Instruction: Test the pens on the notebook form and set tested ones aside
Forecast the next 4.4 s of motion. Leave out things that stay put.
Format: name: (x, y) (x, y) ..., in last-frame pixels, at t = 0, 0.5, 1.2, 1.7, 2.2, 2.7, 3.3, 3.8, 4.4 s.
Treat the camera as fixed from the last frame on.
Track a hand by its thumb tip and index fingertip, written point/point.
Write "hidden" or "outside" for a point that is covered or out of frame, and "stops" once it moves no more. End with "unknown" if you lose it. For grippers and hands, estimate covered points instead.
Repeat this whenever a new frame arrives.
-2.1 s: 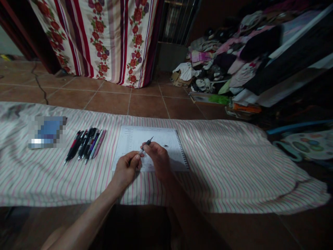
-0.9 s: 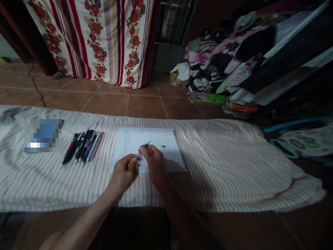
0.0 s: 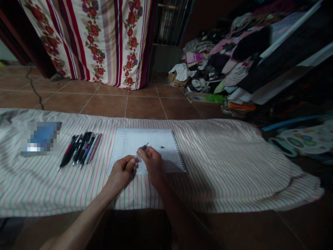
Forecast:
clear pen with black grip: (137, 156) (133, 153) (136, 153) (136, 154) (137, 153) (147, 153) (143, 153) (143, 156) (143, 156)
small metal pen tip cone: (162, 147) (162, 147) (162, 147) (162, 143) (161, 143) (160, 144) (163, 139) (161, 140) (160, 141)
left hand: (140, 159)/(139, 163) (135, 155)/(136, 159) (138, 155)/(139, 160) (139, 156)/(139, 160) (139, 155)/(141, 159) (150, 155)/(151, 158) (146, 156)/(146, 158) (145, 158)/(144, 161) (146, 159)/(144, 164)
right hand: (138, 149)/(139, 153) (164, 144)/(162, 139) (163, 149)/(161, 146) (162, 143)/(163, 141) (161, 141)/(163, 139) stops

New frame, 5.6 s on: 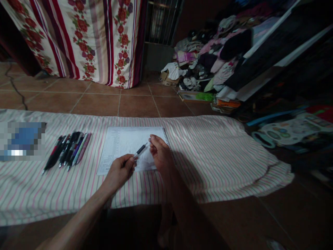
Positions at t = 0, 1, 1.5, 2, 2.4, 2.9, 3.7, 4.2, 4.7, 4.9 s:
right hand: (152, 136)/(151, 136) (152, 136)/(151, 136) (152, 136)/(151, 136) (152, 137)/(151, 136) (149, 137)/(149, 136) (147, 138)/(146, 137) (146, 140)/(146, 137) (145, 140)/(145, 138) (148, 138)/(145, 135) (147, 139)/(144, 135)

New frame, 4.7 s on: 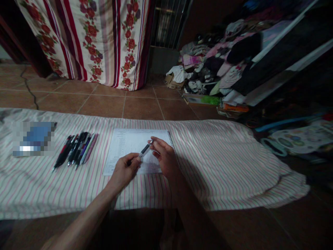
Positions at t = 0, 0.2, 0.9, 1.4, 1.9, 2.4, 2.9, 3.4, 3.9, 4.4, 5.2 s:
clear pen with black grip: (140, 155) (140, 155) (139, 154) (138, 155) (139, 157) (138, 157) (137, 157) (137, 157) (137, 156) (135, 156) (132, 156)
small metal pen tip cone: (151, 142) (150, 143) (149, 141) (149, 143) (149, 147) (149, 149) (149, 149) (149, 149) (148, 149) (147, 149) (144, 150)
left hand: (143, 158)/(142, 158) (143, 157)/(143, 158) (144, 157)/(144, 154) (143, 157)/(144, 158) (142, 159)/(142, 160) (139, 159)/(140, 160) (138, 159)/(139, 161) (137, 159)/(139, 159) (136, 158)/(138, 157) (134, 158)/(136, 157) (132, 158)/(134, 157)
right hand: (154, 141)/(151, 138) (153, 142)/(150, 138) (142, 150)/(140, 146) (151, 143)/(149, 137) (151, 146)/(147, 142) (148, 149)/(147, 147) (148, 150)/(146, 147) (148, 150)/(146, 148) (148, 150)/(146, 147) (147, 150)/(145, 148) (146, 151)/(142, 148)

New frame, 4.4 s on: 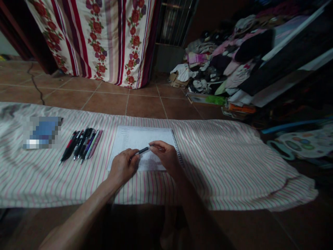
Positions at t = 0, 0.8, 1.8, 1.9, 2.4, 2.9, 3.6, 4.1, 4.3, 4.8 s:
clear pen with black grip: (138, 153) (136, 153) (136, 153) (136, 153) (139, 154) (139, 155) (136, 154) (137, 153) (138, 152) (142, 146)
left hand: (138, 155)/(140, 154) (135, 155)/(137, 154) (136, 156)/(137, 152) (136, 156)/(138, 151) (137, 157)/(139, 152) (137, 159)/(139, 154) (136, 157)/(137, 152) (135, 156)/(138, 153) (136, 155)/(139, 152) (141, 154)/(141, 142)
right hand: (150, 148)/(148, 145) (150, 148)/(146, 146) (149, 149)/(147, 151) (148, 149)/(148, 152) (148, 148)/(151, 157) (149, 150)/(151, 159) (150, 145)/(145, 152) (148, 147)/(146, 146) (146, 148)/(145, 147) (151, 143)/(150, 143)

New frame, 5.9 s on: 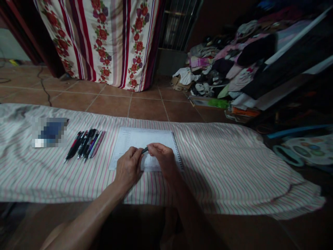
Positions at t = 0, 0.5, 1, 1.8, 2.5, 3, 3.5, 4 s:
left hand: (142, 154)/(143, 151) (143, 155)/(146, 157) (141, 155)/(143, 153) (140, 155)/(142, 155) (138, 154)/(140, 151) (138, 155)/(141, 154) (139, 154)/(141, 154) (142, 156)/(144, 156)

